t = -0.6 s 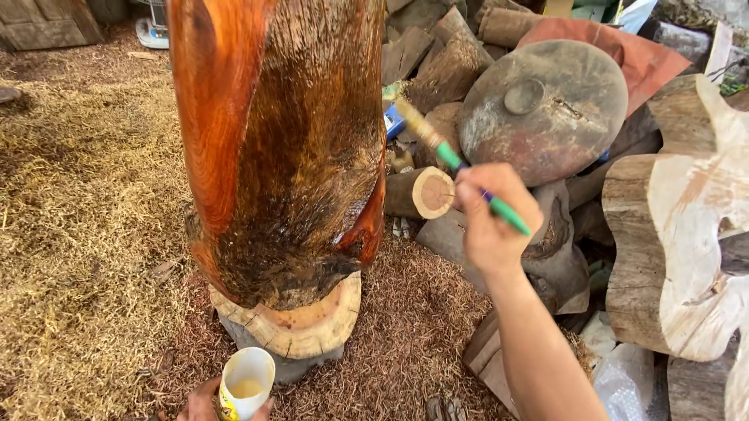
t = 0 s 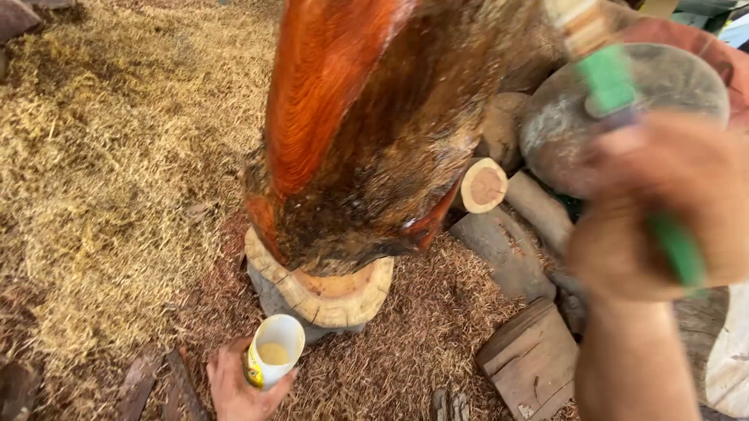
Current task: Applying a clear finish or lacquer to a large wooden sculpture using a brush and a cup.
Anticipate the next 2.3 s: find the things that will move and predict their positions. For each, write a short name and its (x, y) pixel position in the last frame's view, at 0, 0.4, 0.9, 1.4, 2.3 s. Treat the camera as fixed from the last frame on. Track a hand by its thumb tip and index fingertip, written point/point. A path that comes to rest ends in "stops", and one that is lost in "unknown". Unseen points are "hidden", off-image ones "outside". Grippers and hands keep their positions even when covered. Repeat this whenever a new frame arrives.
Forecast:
green-handled paintbrush: (623, 119) (382, 308) (391, 312) (409, 325) (413, 325)
white plastic cup with yellow label: (274, 351) (268, 366) (308, 342) (375, 300) (313, 318)
left hand: (290, 373)/(249, 337) (285, 385)/(243, 354) (323, 359)/(288, 325) (379, 322)/(355, 283) (331, 343)/(291, 308)
right hand: (619, 152)/(622, 140) (376, 338)/(375, 323) (393, 341)/(386, 326) (405, 338)/(401, 330) (407, 348)/(408, 350)

